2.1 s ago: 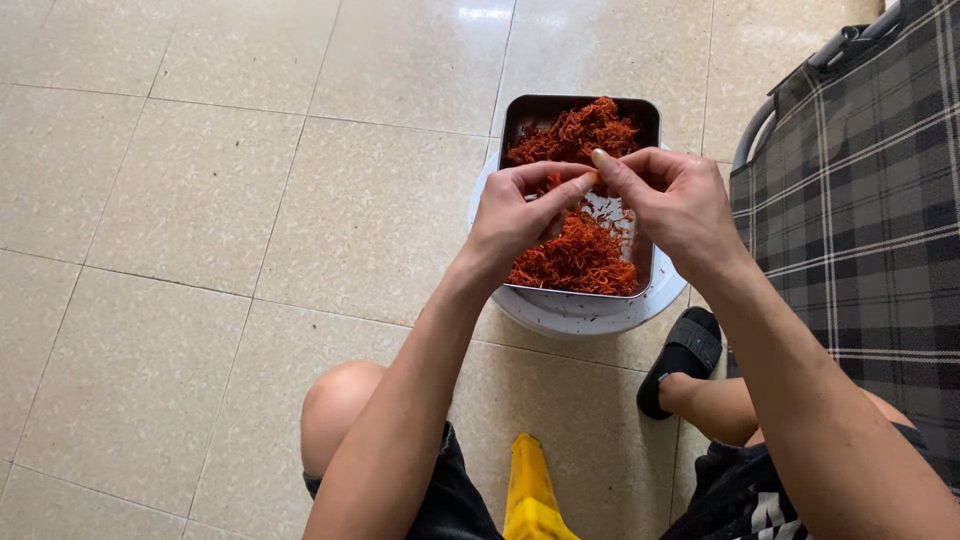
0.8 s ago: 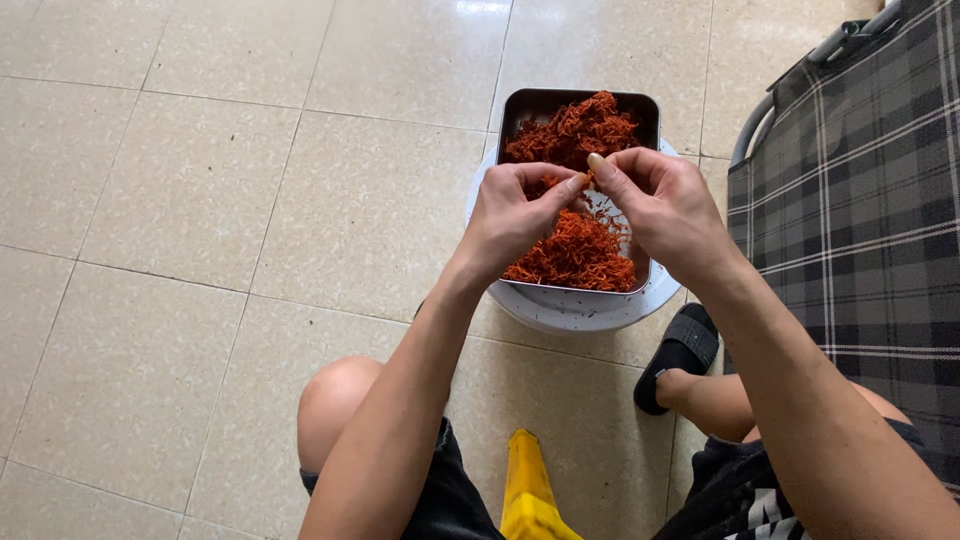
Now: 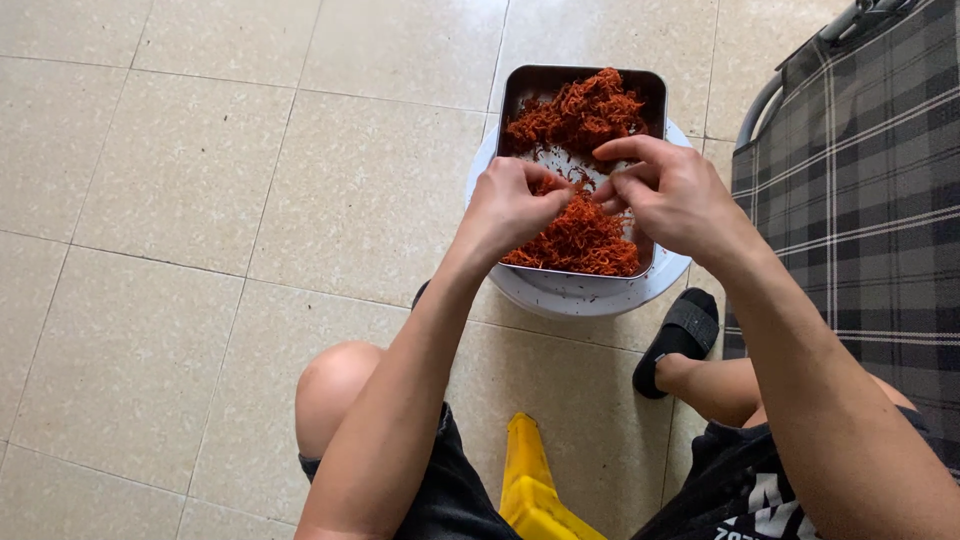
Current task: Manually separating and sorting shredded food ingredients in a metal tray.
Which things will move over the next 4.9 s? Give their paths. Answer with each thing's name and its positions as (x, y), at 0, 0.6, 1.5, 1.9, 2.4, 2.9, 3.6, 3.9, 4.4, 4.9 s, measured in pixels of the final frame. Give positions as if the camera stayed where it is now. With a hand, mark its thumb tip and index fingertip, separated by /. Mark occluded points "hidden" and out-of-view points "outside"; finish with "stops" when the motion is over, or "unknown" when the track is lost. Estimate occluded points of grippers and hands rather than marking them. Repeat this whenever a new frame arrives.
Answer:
small clump of red-orange food shreds: (555, 186) (551, 176) (553, 176) (583, 176) (582, 165) (578, 167) (573, 179) (567, 172) (577, 184) (578, 179)
left hand: (571, 193)/(560, 194) (581, 181)/(575, 192) (571, 184)/(572, 157) (596, 189)/(600, 172) (589, 174)/(595, 173) (582, 175)/(590, 173) (590, 187)/(595, 184) (586, 184)/(592, 169) (598, 202)/(595, 192) (597, 196)/(596, 186)
right hand: (618, 174)/(600, 158) (610, 172)/(605, 165) (603, 187)/(599, 178) (595, 160)/(591, 170) (614, 145)/(604, 155) (612, 147)/(600, 151) (608, 154)/(599, 164) (601, 173)/(598, 163) (602, 156)/(599, 164) (595, 165)/(592, 178)

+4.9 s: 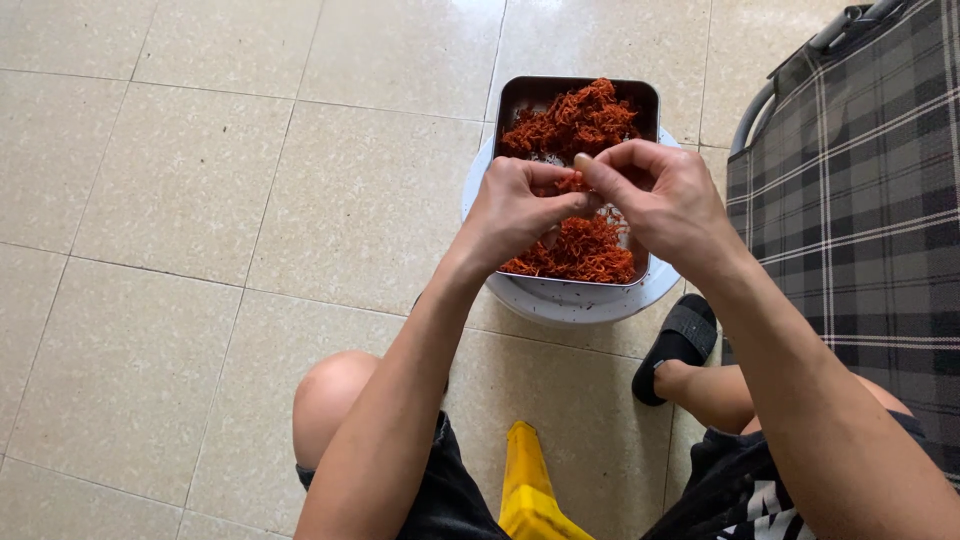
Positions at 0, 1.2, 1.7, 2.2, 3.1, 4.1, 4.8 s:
small clump of red-orange food shreds: (573, 183) (575, 179) (570, 170) (577, 155) (571, 154) (574, 160) (564, 157)
left hand: (592, 200)/(591, 190) (591, 193)/(589, 191) (572, 182)/(587, 172) (567, 166)/(582, 160) (560, 159)/(571, 155) (558, 163)/(571, 163) (561, 159)/(566, 164)
right hand: (589, 169)/(586, 182) (601, 155)/(599, 166) (597, 156)/(587, 166) (623, 140)/(603, 149) (614, 141)/(602, 157) (613, 143)/(601, 152) (619, 140)/(608, 157)

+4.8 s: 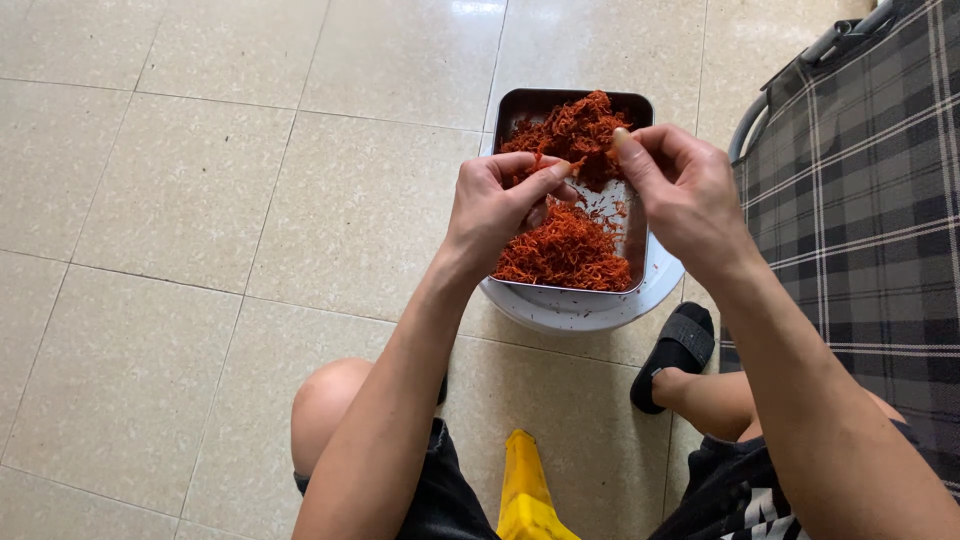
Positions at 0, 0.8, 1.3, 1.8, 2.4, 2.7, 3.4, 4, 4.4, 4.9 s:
small clump of red-orange food shreds: (567, 165) (545, 192) (545, 203) (554, 205) (573, 182) (573, 173) (581, 221) (582, 220) (589, 207) (567, 178)
left hand: (564, 167)/(569, 172) (552, 148)/(576, 179) (529, 127)/(586, 192) (529, 132)/(580, 216) (581, 187)/(589, 187) (575, 177)/(583, 170) (590, 220)/(597, 223) (595, 221)/(602, 216) (589, 201)/(594, 192) (570, 178)/(574, 166)
right hand: (622, 149)/(611, 166) (587, 178)/(582, 168) (600, 156)/(578, 175) (582, 180)/(576, 178) (622, 146)/(609, 159) (609, 155)/(606, 165) (603, 207)/(603, 217) (607, 209)/(605, 216) (615, 184)/(616, 177) (594, 170)/(588, 175)

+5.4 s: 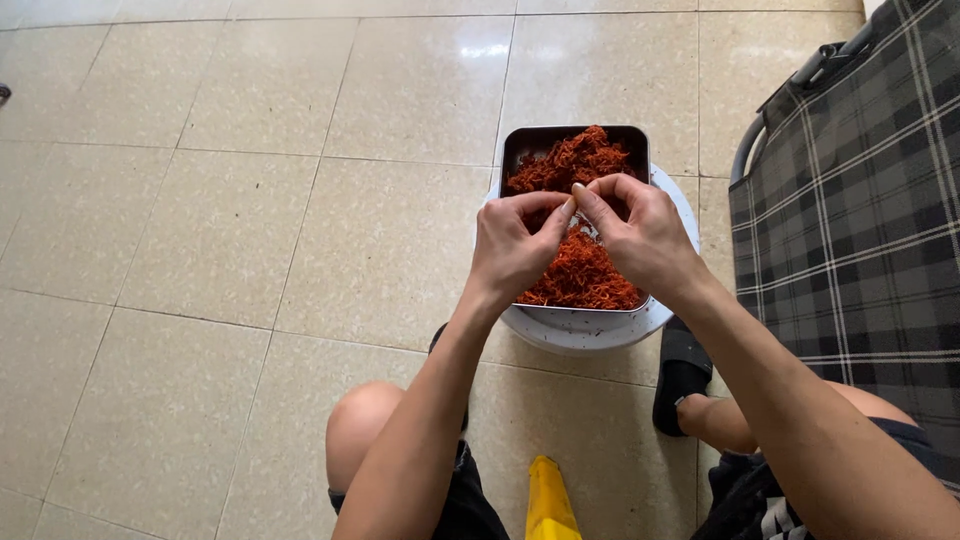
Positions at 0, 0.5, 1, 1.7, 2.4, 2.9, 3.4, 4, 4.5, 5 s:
small clump of red-orange food shreds: (567, 206) (566, 198) (564, 201) (546, 212) (545, 210) (556, 196) (564, 191) (571, 182) (568, 190) (569, 194)
left hand: (571, 206)/(575, 198) (560, 197)/(563, 188) (565, 200)/(574, 198) (546, 183)/(563, 199) (536, 196)/(560, 183) (541, 190)/(556, 178) (549, 186)/(562, 184) (557, 195)/(559, 200) (558, 196)/(567, 186) (566, 202)/(578, 195)
right hand: (579, 198)/(578, 204) (591, 188)/(601, 178) (584, 185)/(579, 194) (586, 190)/(580, 185) (578, 200)/(571, 189) (579, 198)/(576, 192) (585, 190)/(579, 187) (596, 184)/(585, 188) (586, 190)/(581, 193) (584, 186)/(577, 196)

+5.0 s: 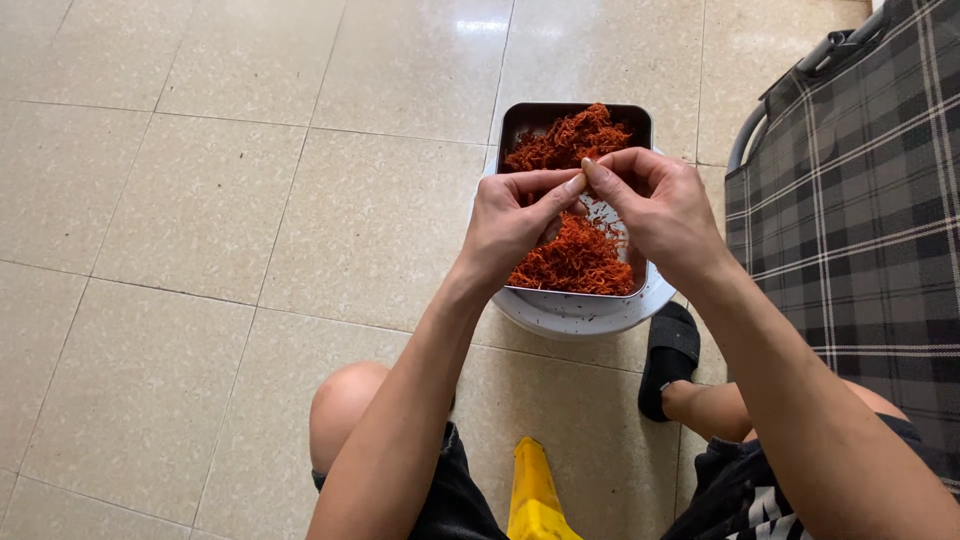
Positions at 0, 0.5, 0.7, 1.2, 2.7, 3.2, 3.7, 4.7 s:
small clump of red-orange food shreds: (579, 174) (578, 173) (560, 180) (576, 182) (580, 186) (581, 178) stops
left hand: (575, 182)/(587, 176) (565, 174)/(570, 169) (553, 174)/(558, 169) (567, 181)/(576, 179) (578, 189)/(585, 182) (572, 181)/(578, 178) (576, 184)/(586, 180) (569, 181)/(583, 175)
right hand: (595, 166)/(587, 177) (614, 160)/(600, 177) (623, 156)/(608, 170) (607, 157)/(592, 175) (593, 176)/(592, 186) (601, 167)/(593, 175) (594, 171)/(591, 186) (597, 167)/(592, 176)

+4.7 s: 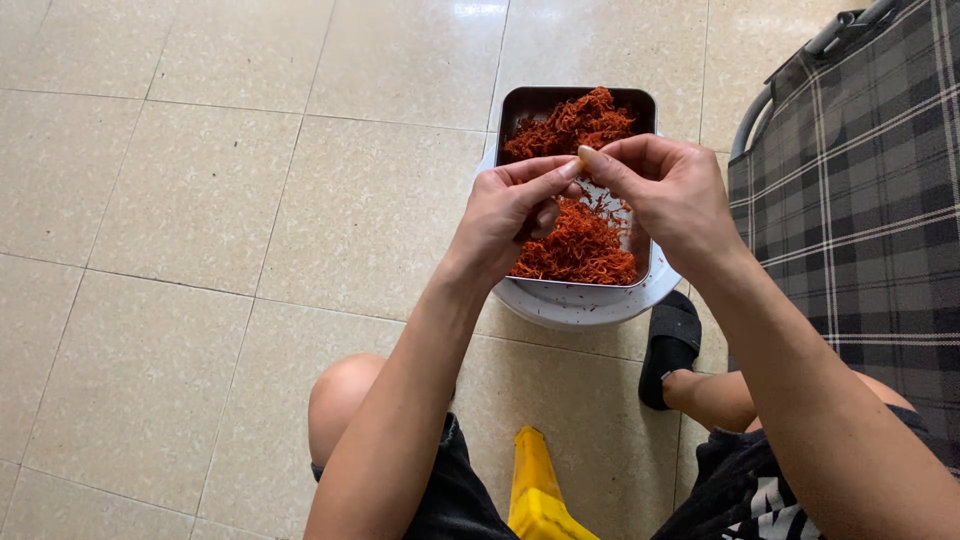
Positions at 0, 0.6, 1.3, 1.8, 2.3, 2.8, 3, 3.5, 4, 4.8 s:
small clump of red-orange food shreds: (579, 165) (580, 170) (584, 168) (583, 162) (559, 153) (569, 164) (579, 167) (584, 162) (582, 162) (591, 165)
left hand: (566, 169)/(581, 163) (575, 171)/(584, 168) (576, 173)/(585, 167) (570, 168)/(583, 159) (541, 152)/(553, 145) (549, 153)/(556, 151) (553, 165)/(577, 154) (569, 164)/(578, 160) stops
right hand: (595, 155)/(591, 164) (597, 157)/(591, 168) (599, 160)/(583, 178) (597, 152)/(576, 182) (633, 139)/(608, 154) (609, 150)/(600, 163) (604, 153)/(603, 162) (615, 151)/(607, 168) (618, 155)/(605, 145) (615, 147)/(600, 157)

